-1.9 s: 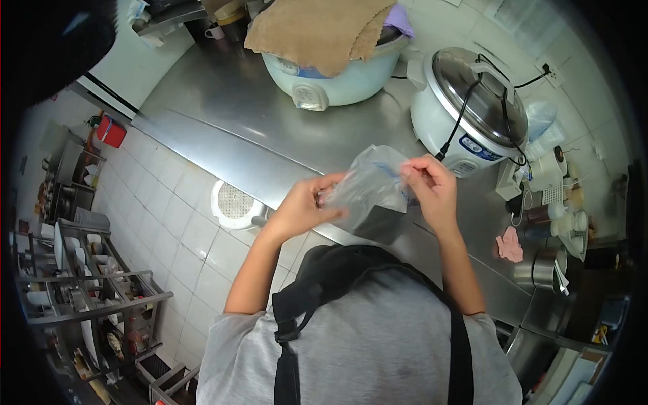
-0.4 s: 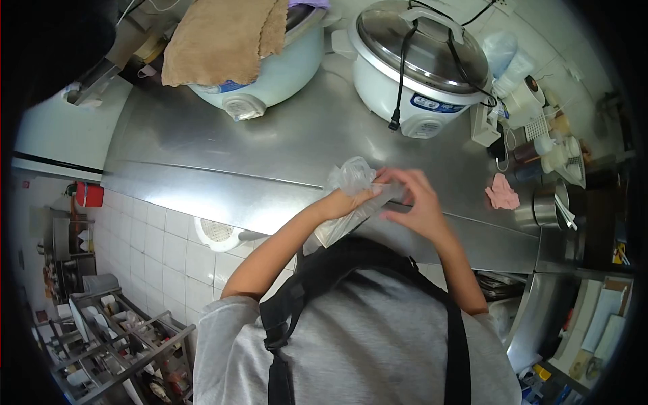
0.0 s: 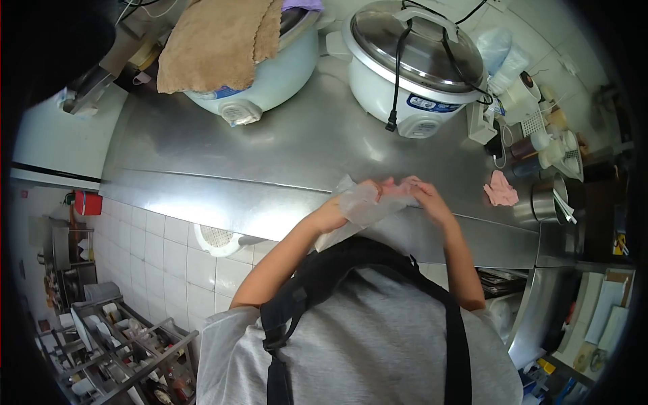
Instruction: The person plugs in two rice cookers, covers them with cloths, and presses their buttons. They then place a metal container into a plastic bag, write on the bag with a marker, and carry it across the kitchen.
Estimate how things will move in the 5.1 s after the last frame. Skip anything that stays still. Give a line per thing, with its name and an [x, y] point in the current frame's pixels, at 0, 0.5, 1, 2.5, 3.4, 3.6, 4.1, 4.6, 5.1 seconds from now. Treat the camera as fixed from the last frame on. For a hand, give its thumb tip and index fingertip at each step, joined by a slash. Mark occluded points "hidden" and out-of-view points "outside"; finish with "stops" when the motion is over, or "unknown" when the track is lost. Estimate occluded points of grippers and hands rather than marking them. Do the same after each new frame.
clear plastic bag with metal container: [362, 211] [382, 209] [364, 221] [375, 224] [374, 228] [375, 228] [384, 228] [387, 229] [391, 237]
left hand: [372, 202]/[375, 203] [382, 210]/[394, 194] [394, 208]/[396, 193] [397, 218]/[394, 215] [396, 204]/[392, 202] [395, 200]/[392, 200] [397, 196]/[396, 197] [405, 202]/[407, 205] [398, 198]/[401, 201]
right hand: [412, 182]/[403, 186] [402, 170]/[402, 185] [390, 202]/[396, 186] [405, 195]/[398, 185] [407, 219]/[402, 202] [409, 216]/[407, 195] [411, 219]/[408, 194] [415, 219]/[416, 203] [419, 222]/[422, 211]

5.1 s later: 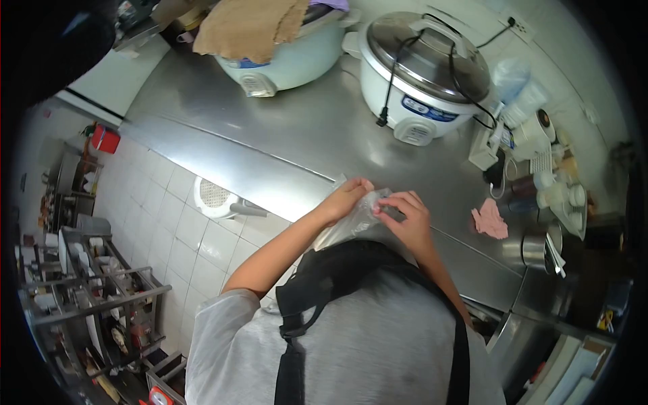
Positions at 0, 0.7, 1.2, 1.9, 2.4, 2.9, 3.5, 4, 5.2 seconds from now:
clear plastic bag with metal container: [352, 220] [360, 217] [364, 218] [363, 216] [363, 216] [363, 215] [359, 219] [370, 214] [353, 219]
left hand: [369, 186]/[373, 191] [367, 189]/[365, 185] [372, 195]/[368, 197] [379, 200]/[381, 197] [383, 205]/[385, 199] [381, 196]/[383, 192] [378, 197]/[381, 186] [379, 201]/[381, 195] [375, 195]/[375, 192]
right hand: [382, 211]/[387, 201] [390, 205]/[388, 203] [409, 205]/[400, 212] [391, 193]/[385, 192] [395, 199]/[393, 173] [391, 203]/[396, 174] [391, 207]/[394, 203] [394, 202]/[398, 197] [385, 215]/[390, 213]

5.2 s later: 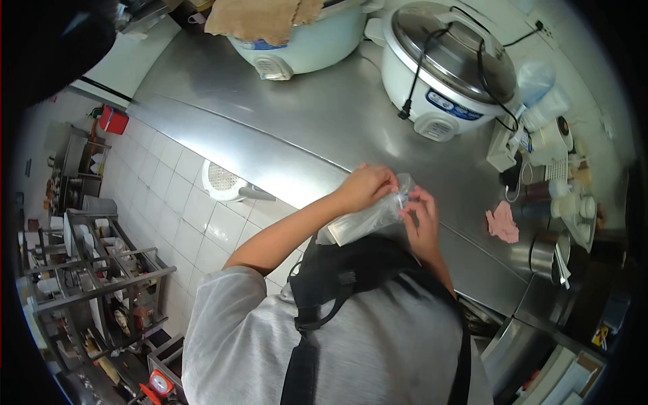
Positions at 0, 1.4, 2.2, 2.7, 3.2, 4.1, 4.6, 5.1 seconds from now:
clear plastic bag with metal container: [369, 215] [348, 181] stops
left hand: [393, 192]/[393, 188] [272, 78]/[279, 80] [273, 77]/[277, 81] [269, 75]/[277, 79] [271, 73]/[279, 79] [273, 74]/[283, 80] [272, 74]/[279, 80] [269, 78]/[275, 79]
right hand: [402, 213]/[407, 212] [386, 192]/[392, 194] [388, 193]/[395, 189] stops

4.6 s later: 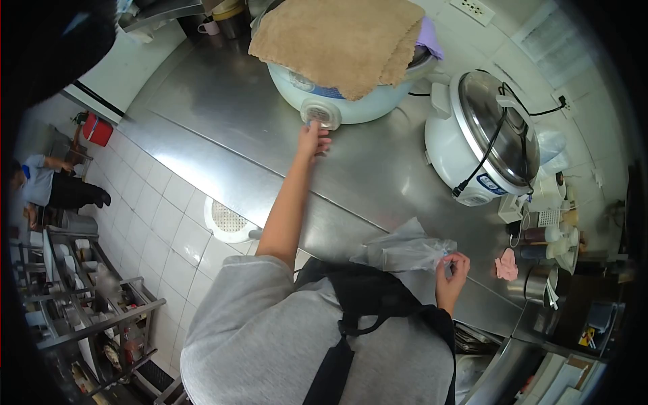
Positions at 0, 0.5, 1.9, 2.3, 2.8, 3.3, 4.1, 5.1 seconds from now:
left hand: [317, 121]/[320, 127] [313, 124]/[316, 125] [316, 121]/[321, 122] [317, 122]/[318, 129] [289, 78]/[295, 86] [294, 54]/[296, 74] [322, 127]/[328, 129] [325, 129]/[331, 133]
right hand: [441, 263]/[447, 261] [441, 263]/[447, 260] [441, 258]/[446, 255] [442, 259]/[447, 257] [426, 184]/[423, 178] [418, 62]/[401, 85] [381, 170]/[376, 172] [371, 175]/[369, 175]

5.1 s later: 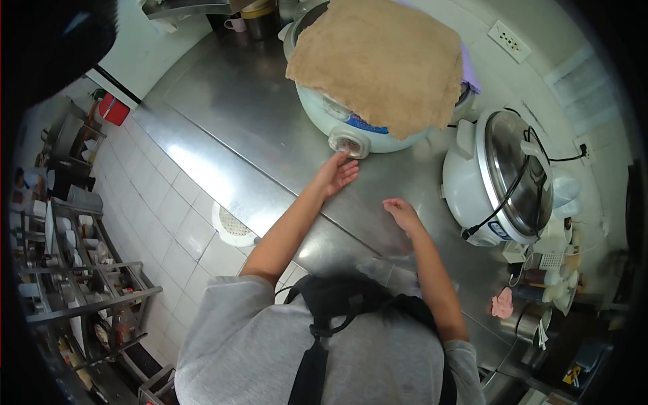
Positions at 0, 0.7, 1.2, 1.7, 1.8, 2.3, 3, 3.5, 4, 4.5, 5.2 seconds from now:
clear plastic bag with metal container: [395, 273] [395, 273] [395, 273] [395, 273] [395, 273] [395, 273] [395, 273] [416, 277] [457, 303] [465, 305] [478, 308]
white marker: hidden hidden hidden hidden hidden hidden hidden hidden [548, 229] [542, 215] [534, 316]
left hand: [345, 152]/[350, 156] [346, 148]/[349, 151] [323, 163]/[315, 149] [333, 159]/[324, 147] [333, 159]/[323, 147] [336, 159]/[324, 142] [333, 159]/[323, 142] [408, 290]/[427, 274] [460, 324]/[473, 319] [487, 313]/[492, 296] [511, 321]/[512, 303]
right hand: [385, 205]/[383, 203] [386, 206]/[384, 205] [371, 191]/[368, 189] [349, 156]/[346, 154] [349, 155]/[347, 155] [341, 148]/[340, 146] [421, 250]/[423, 227] [461, 322]/[470, 302] [543, 242]/[541, 239] [540, 208]/[543, 207] [546, 306]/[546, 308]

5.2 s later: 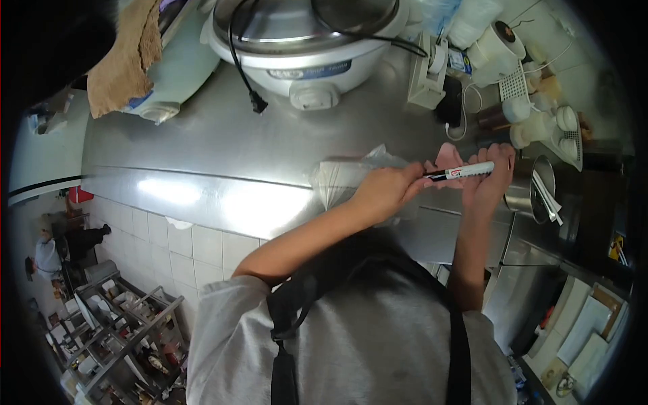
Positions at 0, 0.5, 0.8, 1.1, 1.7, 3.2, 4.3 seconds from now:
clear plastic bag with metal container: [356, 182] [356, 182] [356, 182] [373, 193] [364, 191] stops
white marker: [464, 171] [410, 218] [428, 190] [358, 165] [373, 171] [365, 168] [382, 165]
black marker cap: [433, 176] [381, 226] [369, 241] [346, 204] [317, 160] [311, 158] [312, 158]
left hand: [426, 191]/[416, 160] [390, 235]/[380, 218] [372, 245]/[360, 244] [352, 212]/[348, 197] [340, 169]/[324, 168] [332, 161]/[317, 166] [332, 162]/[317, 165]
right hand: [491, 146]/[494, 150] [422, 184]/[422, 192] [426, 169]/[413, 173] [358, 144]/[346, 152] [348, 156]/[358, 154] [344, 157]/[357, 168] [359, 155]/[370, 165]

